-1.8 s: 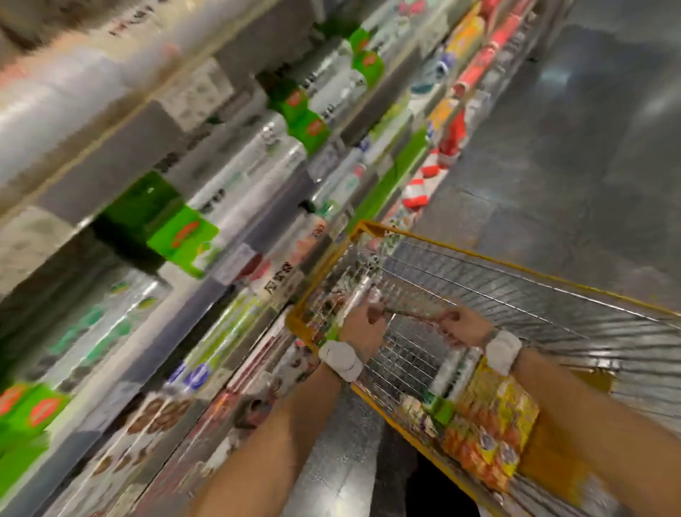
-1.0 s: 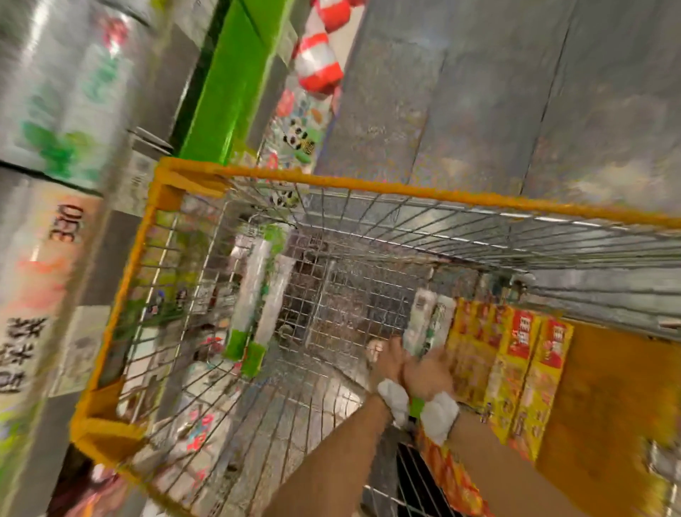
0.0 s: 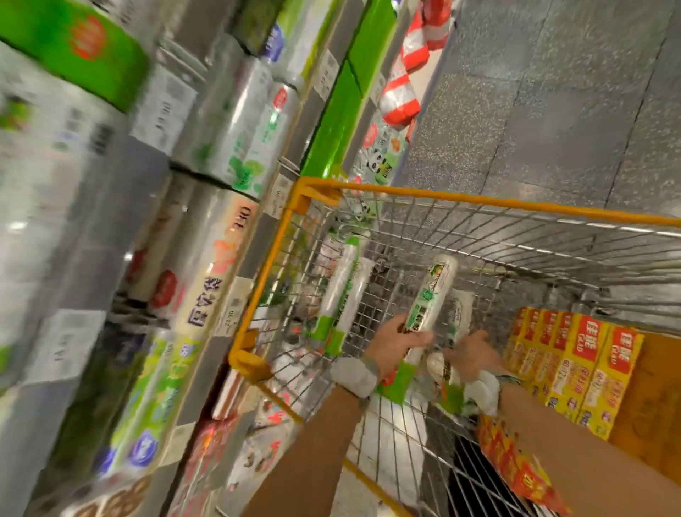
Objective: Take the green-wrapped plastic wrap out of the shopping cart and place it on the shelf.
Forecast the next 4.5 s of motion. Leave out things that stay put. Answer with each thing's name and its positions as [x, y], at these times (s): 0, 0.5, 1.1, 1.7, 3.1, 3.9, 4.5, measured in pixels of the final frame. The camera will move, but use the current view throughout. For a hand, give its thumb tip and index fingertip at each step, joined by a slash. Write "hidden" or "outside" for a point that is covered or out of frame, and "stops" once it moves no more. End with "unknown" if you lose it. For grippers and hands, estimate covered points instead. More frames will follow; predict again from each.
green-ended plastic wrap roll: [419, 325] [233, 363] outside outside outside outside outside
green-ended plastic wrap roll: [458, 346] [338, 334] outside outside outside outside outside
left hand: [423, 345]/[418, 323] [220, 483]/[178, 401] outside outside outside outside outside
right hand: [440, 344]/[471, 345] [301, 411]/[324, 380] outside outside outside outside outside

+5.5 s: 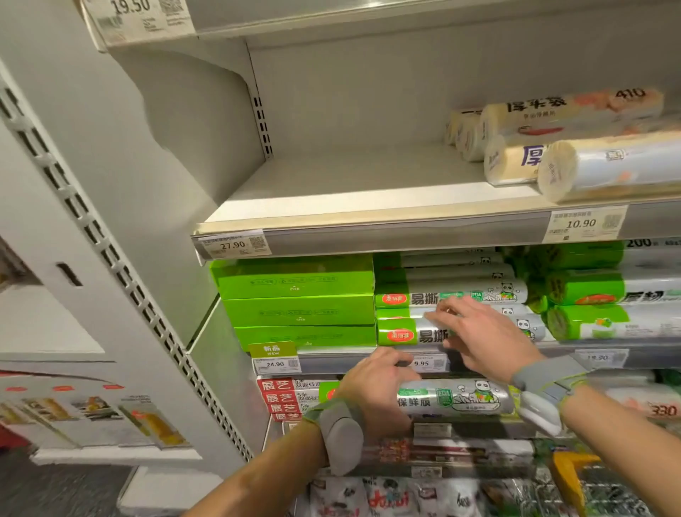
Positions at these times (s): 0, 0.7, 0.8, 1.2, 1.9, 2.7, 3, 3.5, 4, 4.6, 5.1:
green-ended plastic wrap roll: [420, 398] [442, 378] [458, 363] [468, 312] [448, 304] [459, 303] stops
green-ended plastic wrap roll: hidden hidden hidden hidden hidden hidden hidden outside outside outside [465, 387]
green-ended plastic wrap roll: hidden hidden hidden hidden hidden hidden hidden outside outside outside [603, 400]
left hand: [413, 412]/[424, 376] [442, 394]/[437, 373] [456, 379]/[450, 351] [433, 347]/[440, 331] [421, 358]/[422, 341] outside outside outside outside outside [506, 427]/[456, 373]
right hand: [441, 341]/[422, 310] [465, 362]/[454, 347] [488, 375]/[465, 344] [514, 328]/[501, 294] [482, 306]/[468, 279] outside outside outside outside outside [600, 385]/[587, 386]

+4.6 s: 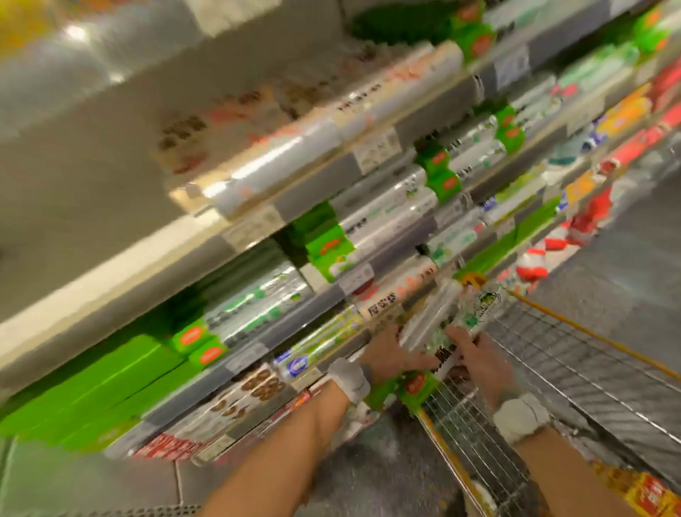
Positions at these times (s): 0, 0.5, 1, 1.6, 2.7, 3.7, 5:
green-ended plastic wrap roll: [415, 336] [234, 384] [152, 413] [140, 416] [233, 360] [213, 356] [213, 312]
green-ended plastic wrap roll: [452, 346] [306, 345] [243, 349] [224, 365] [210, 289] [166, 311] [179, 302]
left hand: [448, 363]/[411, 325] [250, 406]/[222, 382] [175, 412]/[145, 399] [158, 415]/[132, 393] [211, 388]/[215, 345] [197, 393]/[195, 355] [135, 344]/[138, 355]
right hand: [445, 328]/[448, 343] [303, 334]/[297, 339] [241, 337]/[236, 347] [215, 385]/[201, 345] [205, 290]/[229, 283] [158, 319]/[183, 318] [208, 325]/[197, 303]

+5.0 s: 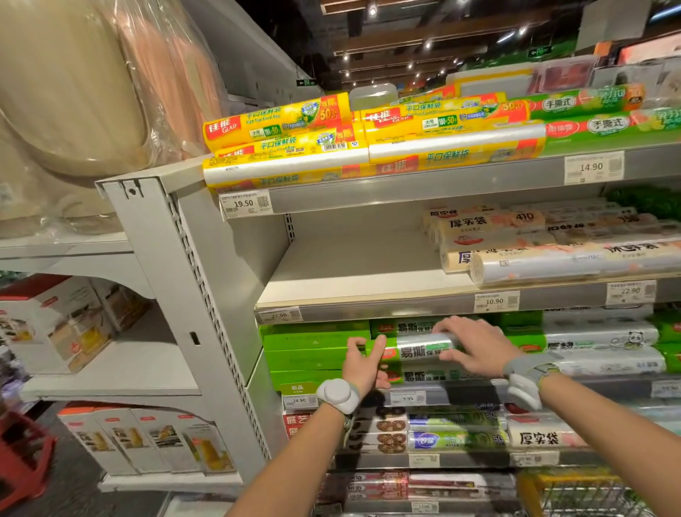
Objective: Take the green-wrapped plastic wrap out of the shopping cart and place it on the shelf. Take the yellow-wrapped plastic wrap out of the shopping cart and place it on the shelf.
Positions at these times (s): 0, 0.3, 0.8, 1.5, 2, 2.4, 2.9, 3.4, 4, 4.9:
green-ended plastic wrap roll: [431, 346] [439, 337] [426, 333] [427, 331] [428, 337] stops
left hand: [381, 336]/[370, 345] [393, 363]/[394, 358] [404, 368]/[402, 351] [392, 352]/[401, 346] [515, 380]/[532, 396] outside outside outside outside outside
right hand: [437, 352]/[433, 333] [438, 339]/[449, 337] [429, 340]/[435, 343] [423, 343]/[424, 331] [551, 414]/[543, 405] outside outside outside outside outside

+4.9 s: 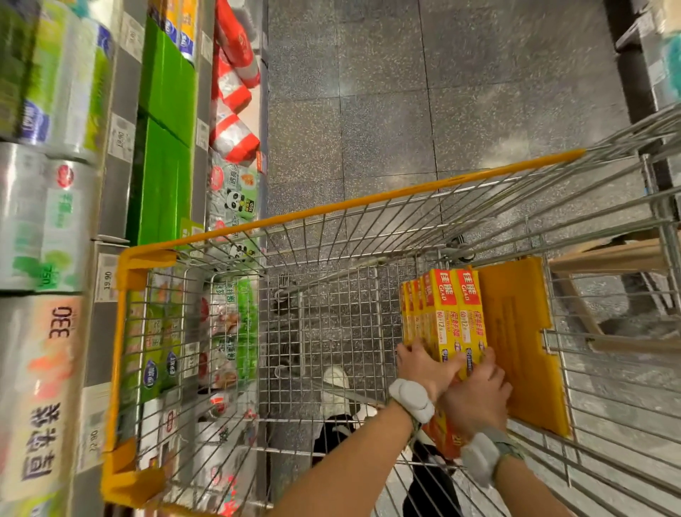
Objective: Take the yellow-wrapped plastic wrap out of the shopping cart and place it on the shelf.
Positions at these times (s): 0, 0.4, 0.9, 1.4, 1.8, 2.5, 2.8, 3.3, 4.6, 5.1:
pair of yellow plastic wrap boxes: [461, 346] [417, 355] outside hidden hidden hidden hidden hidden hidden hidden
left hand: [468, 353]/[422, 340] [441, 346]/[392, 333] unknown
right hand: [439, 375]/[487, 348] [406, 429]/[461, 333] unknown

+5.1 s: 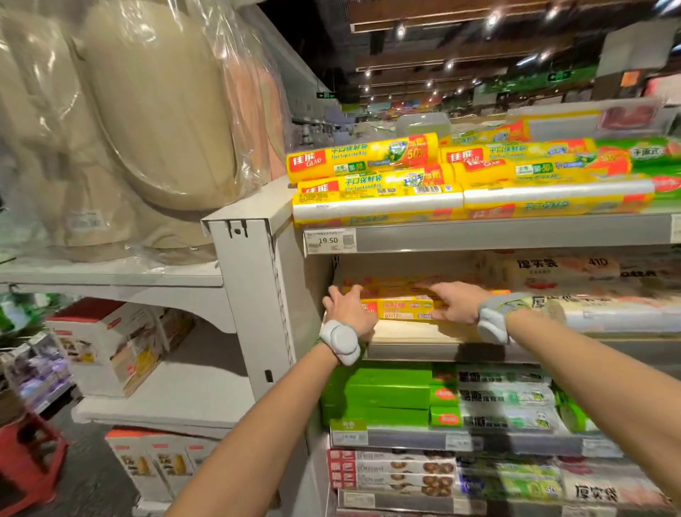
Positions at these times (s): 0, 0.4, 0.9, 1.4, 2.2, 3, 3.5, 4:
pair of yellow plastic wrap boxes: [410, 307] [403, 303] [412, 300] [412, 300] [422, 295] hidden hidden hidden
left hand: [369, 317]/[359, 293] [365, 310]/[357, 312] [364, 308]/[356, 315] [361, 307]/[354, 314] [409, 291]/[401, 281] outside outside outside
right hand: [431, 315]/[423, 291] [426, 303]/[429, 287] [457, 305]/[482, 319] [455, 302]/[487, 317] [464, 299]/[472, 288] outside outside outside

